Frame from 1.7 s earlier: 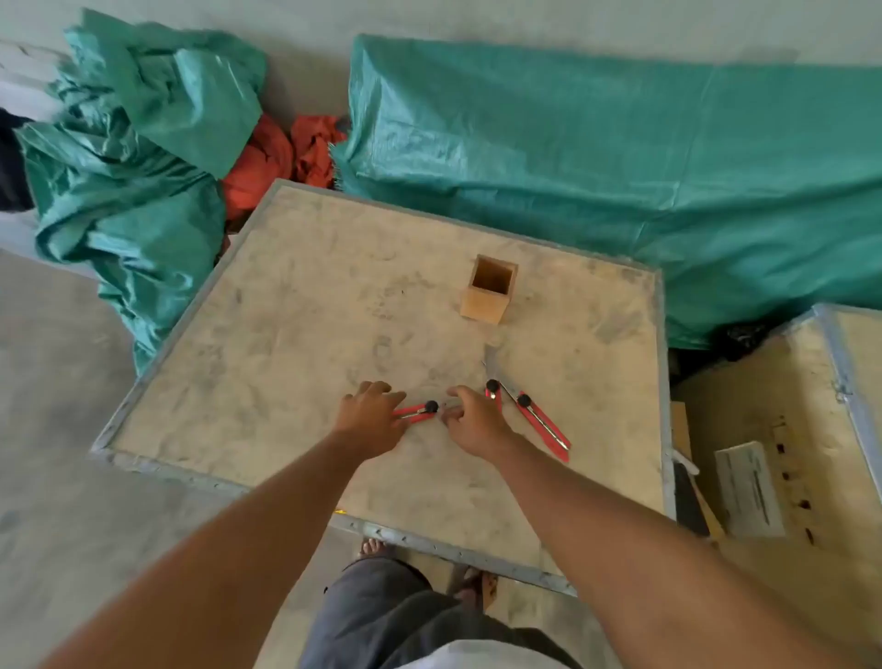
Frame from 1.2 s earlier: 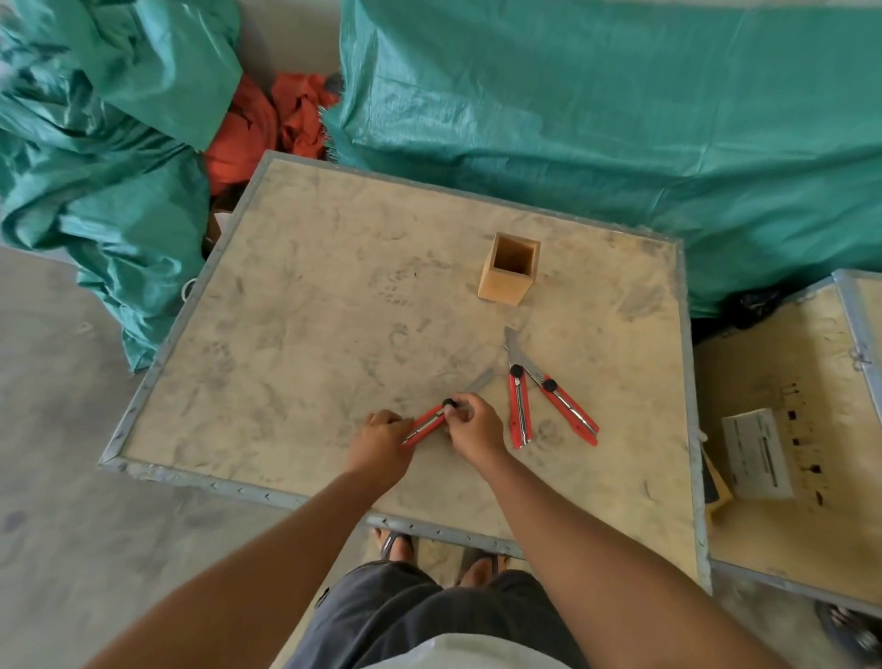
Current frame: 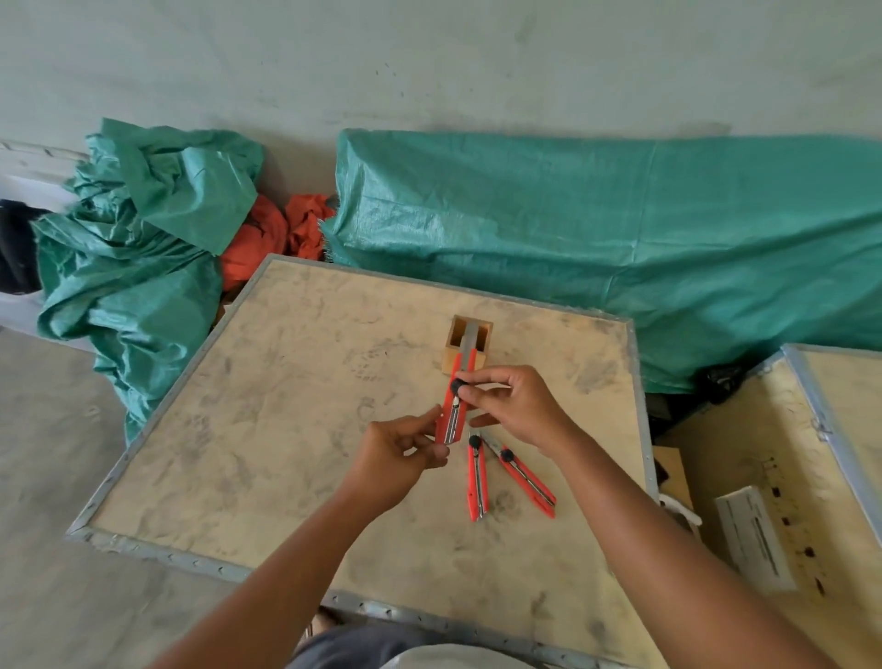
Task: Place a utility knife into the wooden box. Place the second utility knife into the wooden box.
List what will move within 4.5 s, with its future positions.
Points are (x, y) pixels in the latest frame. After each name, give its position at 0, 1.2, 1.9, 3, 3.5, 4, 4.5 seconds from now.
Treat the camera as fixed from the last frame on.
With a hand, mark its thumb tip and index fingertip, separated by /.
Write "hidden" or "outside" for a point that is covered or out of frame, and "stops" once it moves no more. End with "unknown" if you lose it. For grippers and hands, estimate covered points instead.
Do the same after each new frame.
red utility knife: (458, 393) (469, 350) (484, 305) (480, 330) stops
red utility knife: (477, 473) (477, 473) (477, 473) (477, 468) (476, 474) (471, 444) (451, 397)
left hand: (443, 451)/(444, 411) (458, 402)/(459, 364) (464, 346)/(445, 313) (474, 494)/(454, 457) (466, 520)/(472, 480) (457, 495)/(462, 454) (441, 451)/(442, 412)
right hand: (463, 395)/(455, 379) (460, 372)/(466, 363) (487, 313)/(486, 300) (485, 449)/(479, 433) (476, 452)/(475, 443) (475, 423)/(473, 412) (452, 427)/(446, 411)

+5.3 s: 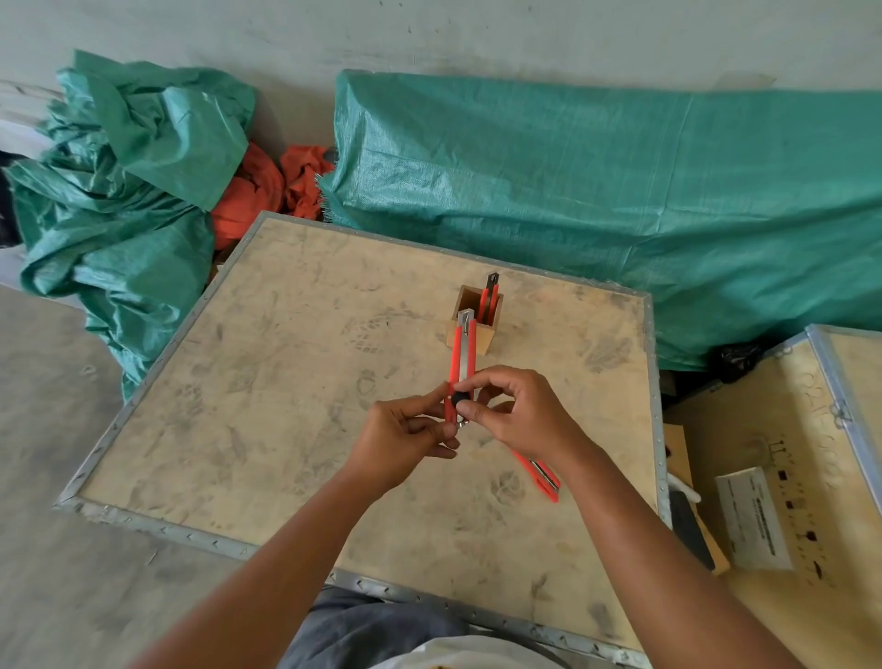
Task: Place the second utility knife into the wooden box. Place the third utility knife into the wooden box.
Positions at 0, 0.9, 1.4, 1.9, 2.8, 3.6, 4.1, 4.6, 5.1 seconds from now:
red utility knife: (462, 367) (501, 271) (485, 295) (472, 298) stops
red utility knife: (533, 468) (533, 468) (533, 468) (533, 468) (526, 467) (493, 387) (484, 384) (498, 379) (498, 367)
left hand: (451, 430)/(452, 390) (475, 312)/(464, 280) (472, 319)/(473, 299) (472, 328)/(470, 300) (492, 415)/(495, 409) (477, 438)/(480, 400) (465, 445)/(473, 402) (478, 441)/(486, 399) (479, 432)/(487, 387)
right hand: (460, 406)/(458, 387) (504, 284)/(500, 268) (496, 305)/(486, 292) (506, 329)/(496, 312) (517, 446)/(507, 432) (498, 368)/(503, 350) (488, 390)/(481, 371) (495, 413)/(485, 388) (491, 407)/(491, 384)

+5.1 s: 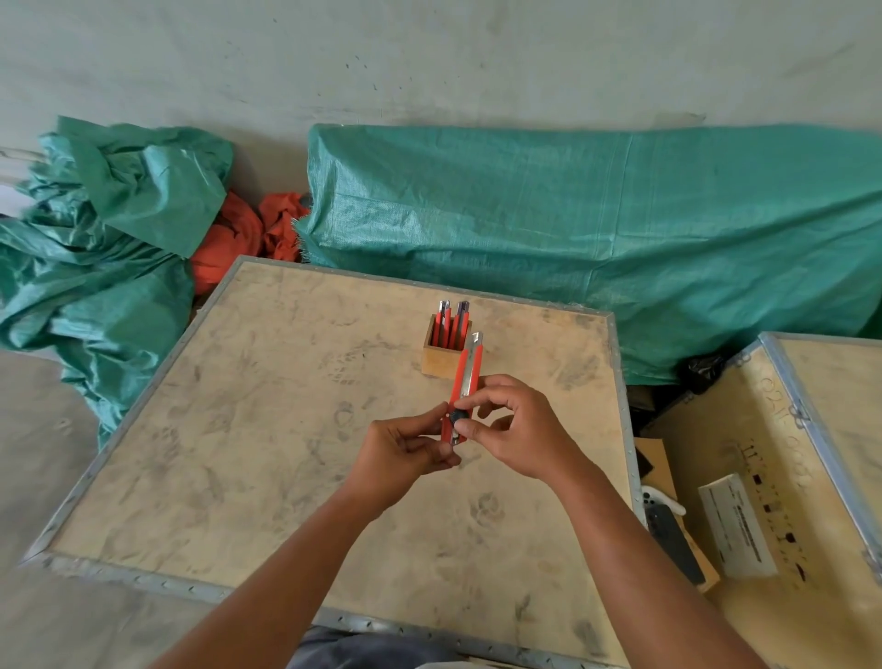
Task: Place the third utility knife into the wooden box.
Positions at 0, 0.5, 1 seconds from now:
red utility knife: (463, 388) (471, 355) (475, 292)
left hand: (447, 451)/(452, 407) (451, 417)/(457, 376) (448, 347)/(440, 319)
right hand: (457, 425)/(455, 404) (457, 386)/(469, 381) (478, 311)/(477, 297)

